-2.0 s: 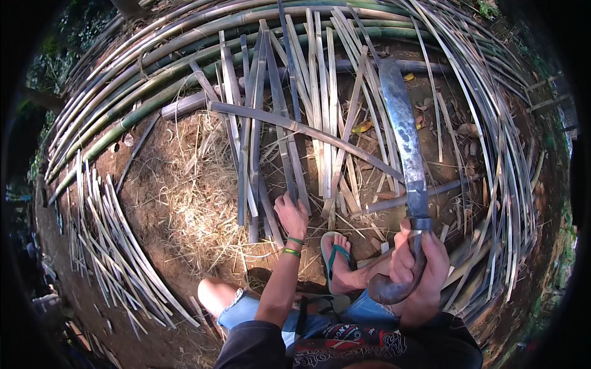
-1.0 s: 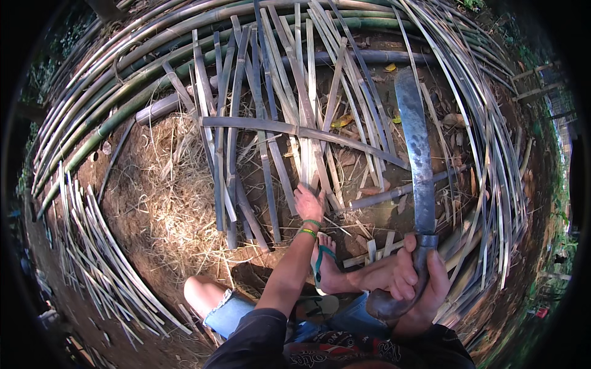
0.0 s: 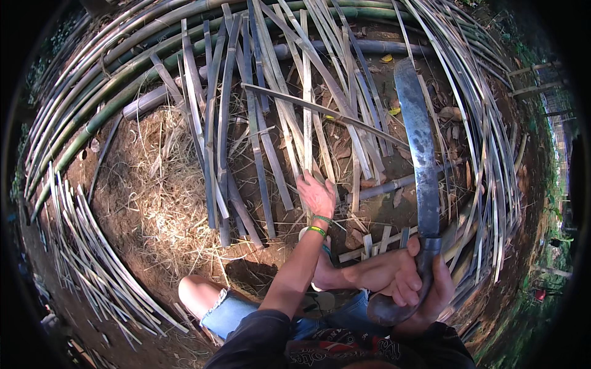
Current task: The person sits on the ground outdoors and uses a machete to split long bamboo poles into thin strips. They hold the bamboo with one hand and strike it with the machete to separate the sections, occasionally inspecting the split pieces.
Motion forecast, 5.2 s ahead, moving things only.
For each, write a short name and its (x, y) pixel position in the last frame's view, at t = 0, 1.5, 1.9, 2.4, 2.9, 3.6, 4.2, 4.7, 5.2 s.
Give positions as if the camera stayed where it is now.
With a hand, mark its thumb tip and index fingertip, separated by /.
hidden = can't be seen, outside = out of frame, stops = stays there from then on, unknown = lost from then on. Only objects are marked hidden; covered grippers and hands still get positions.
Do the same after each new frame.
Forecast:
machete: (426, 184) (433, 182) (427, 183) (430, 188) (430, 189) (429, 191) (370, 185) (249, 145) (142, 190)
flat bamboo strip with grey skin: hidden hidden (289, 121) (289, 121) (288, 112) (286, 113) (271, 111) (114, 162) (132, 290)
curved grey and pale bamboo strip: (328, 113) (336, 107) (336, 107) (336, 107) (336, 107) (336, 107) (363, 107) (251, 164) (251, 164)
grey bamboo strip: (286, 111) (302, 121) (274, 127) (276, 139) (276, 139) (276, 139) (276, 139) hidden hidden
left hand: (327, 180)/(306, 169) (313, 188)/(317, 186) (286, 193)/(280, 187) (306, 179)/(300, 178) (313, 184)/(310, 168) (307, 181)/(304, 179) (291, 184)/(294, 197) (196, 258)/(204, 261) (223, 336)/(218, 327)
right hand: (445, 253)/(414, 250) (452, 247)/(422, 245) (449, 248)/(418, 246) (452, 255)/(421, 251) (454, 257)/(423, 252) (446, 253)/(419, 251) (387, 227)/(370, 233) (265, 172)/(265, 184) (168, 207)/(179, 208)

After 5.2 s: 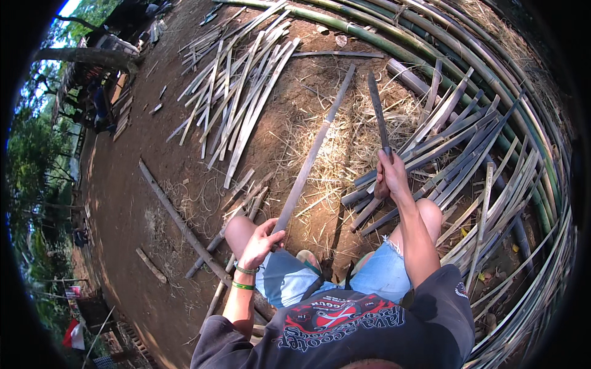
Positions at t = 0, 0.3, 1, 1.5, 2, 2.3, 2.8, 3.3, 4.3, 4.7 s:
machete: (381, 125) (338, 122) (197, 167) (223, 179) (220, 182) (258, 163) (257, 176) (323, 164) (333, 153) (313, 151)
flat bamboo strip with grey skin: (316, 148) (258, 167) (109, 286) (109, 303) (110, 266) (128, 235) (188, 196) (209, 182) (222, 132) (211, 125)
left hand: (285, 232)/(287, 224) (210, 234)/(210, 228) (111, 301)/(129, 254) (114, 319)/(133, 272) (105, 306)/(125, 258) (102, 304)/(124, 253) (93, 295)/(114, 244) (85, 277)/(106, 226) (56, 191)/(79, 144) (57, 167)/(86, 133)
right hand: (381, 152)/(381, 160) (345, 156)/(350, 159) (264, 262)/(264, 256) (277, 258)/(281, 247) (283, 267)/(287, 256) (299, 245)/(304, 243) (304, 234)/(311, 234) (333, 188)/(336, 196) (343, 168)/(332, 178) (322, 164)/(311, 176)

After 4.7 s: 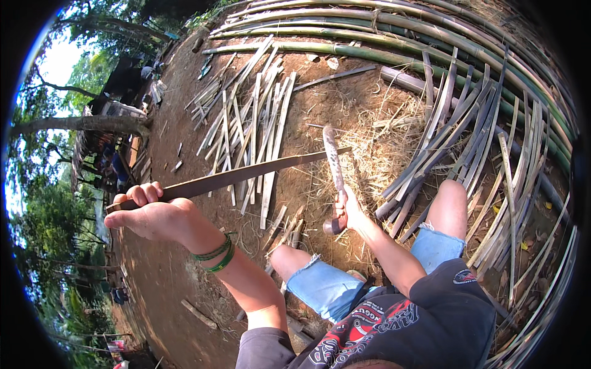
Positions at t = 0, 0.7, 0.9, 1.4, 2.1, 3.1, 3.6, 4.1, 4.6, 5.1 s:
machete: (336, 175) (320, 170) (316, 166) (315, 164) (303, 160) (294, 164) (296, 158) (287, 158) (252, 166) (244, 182)
flat bamboo strip with grey skin: (245, 173) (238, 158) (237, 152) (240, 137) (246, 133) (236, 138) (208, 187) (250, 175) (258, 174) (253, 178)
left hand: (105, 227)/(128, 195) (98, 198)/(127, 167) (96, 188)/(128, 159) (89, 162)/(134, 135) (99, 138)/(131, 118) (101, 153)/(128, 122) (92, 220)/(105, 204) (209, 213)/(218, 199) (232, 221)/(236, 201) (220, 224)/(223, 206)
right hand: (348, 185)/(340, 199) (328, 183)/(320, 202) (329, 185)/(321, 205) (328, 183)/(321, 203) (318, 180)/(310, 202) (311, 187)/(299, 211) (313, 195)/(313, 208) (325, 210)/(323, 222) (307, 221)/(312, 224) (298, 223)/(308, 226)

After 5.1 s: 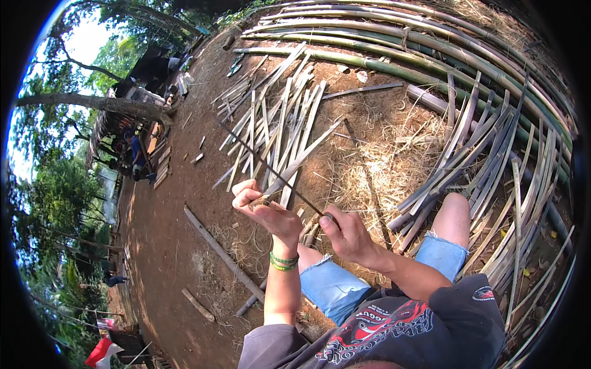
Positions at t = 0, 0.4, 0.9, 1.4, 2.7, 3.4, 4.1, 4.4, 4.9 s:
machete: (277, 175) (275, 185) (315, 155) (316, 181) (309, 197) (348, 185) (366, 183) (352, 185) (323, 180)
flat bamboo strip with grey skin: (292, 170) (294, 179) (296, 173) (307, 197) (279, 201) (276, 198) (277, 194) (274, 195) (263, 197)
left hand: (257, 208)/(258, 193) (262, 219)/(263, 206) (248, 211)/(254, 201) (261, 267)/(263, 252) (170, 269)/(186, 258) (161, 266)/(174, 257) (156, 259)/(168, 251) (156, 253)/(169, 249) (154, 249)/(168, 244)
right hand: (324, 218)/(331, 224) (330, 220)/(338, 224) (346, 194)/(349, 202) (350, 224)/(356, 232) (345, 227)/(351, 231) (358, 201)/(363, 211) (365, 194)/(368, 203) (359, 202)/(362, 213) (345, 207)/(351, 216)

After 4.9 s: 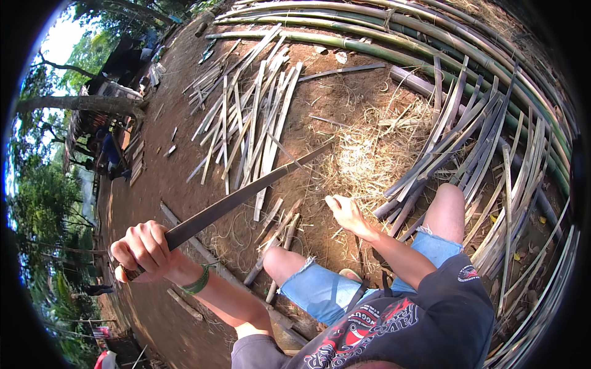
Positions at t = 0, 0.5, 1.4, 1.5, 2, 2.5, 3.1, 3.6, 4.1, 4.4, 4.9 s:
machete: (303, 170) (304, 60) (390, 40) (379, 50) (350, 158) (254, 129) (281, 134) (309, 145) (340, 149) (340, 136) (361, 132)
flat bamboo strip with grey skin: (235, 199) (231, 174) (287, 131) (276, 145) (190, 191) (248, 190) (329, 175) (351, 184) (381, 185) (382, 181) (393, 178)
left hand: (119, 274)/(133, 265) (180, 108)/(219, 102) (202, 234)/(217, 199) (182, 250)/(181, 219) (123, 249)/(146, 217) (211, 228)/(266, 176) (330, 216)/(337, 162) (354, 226)/(355, 169) (390, 214)/(375, 166) (394, 212)/(378, 164) (405, 206)/(383, 163)
right hand: (328, 199)/(336, 207) (299, 152)/(309, 138) (391, 31)/(385, 53) (381, 42)/(377, 64) (364, 164)/(362, 185) (381, 266)/(365, 260) (436, 294)/(429, 280) (448, 289)/(449, 275) (465, 291)/(468, 281) (466, 283)/(465, 272) (477, 278)/(472, 271)

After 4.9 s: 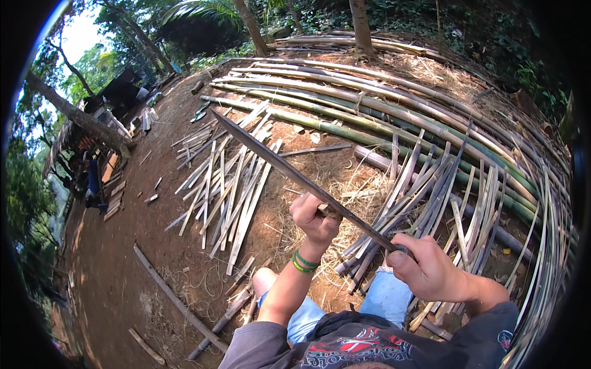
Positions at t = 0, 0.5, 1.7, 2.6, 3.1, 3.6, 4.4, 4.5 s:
machete: (311, 187) (307, 179) (324, 174) (291, 159) (299, 158) (292, 177) (266, 190) (270, 191)
flat bamboo strip with grey skin: (331, 213) (310, 201) hidden (292, 178) (293, 176) (287, 183) (257, 186) (261, 178)
left hand: (333, 221)/(328, 209) (286, 222)/(287, 194) unknown
right hand: (388, 260)/(390, 263) (385, 243)/(397, 249) (370, 208)/(387, 224) (360, 196)/(382, 210) (355, 191)/(373, 207) (336, 201)/(360, 209) (307, 220)/(332, 237) (309, 214)/(331, 239)

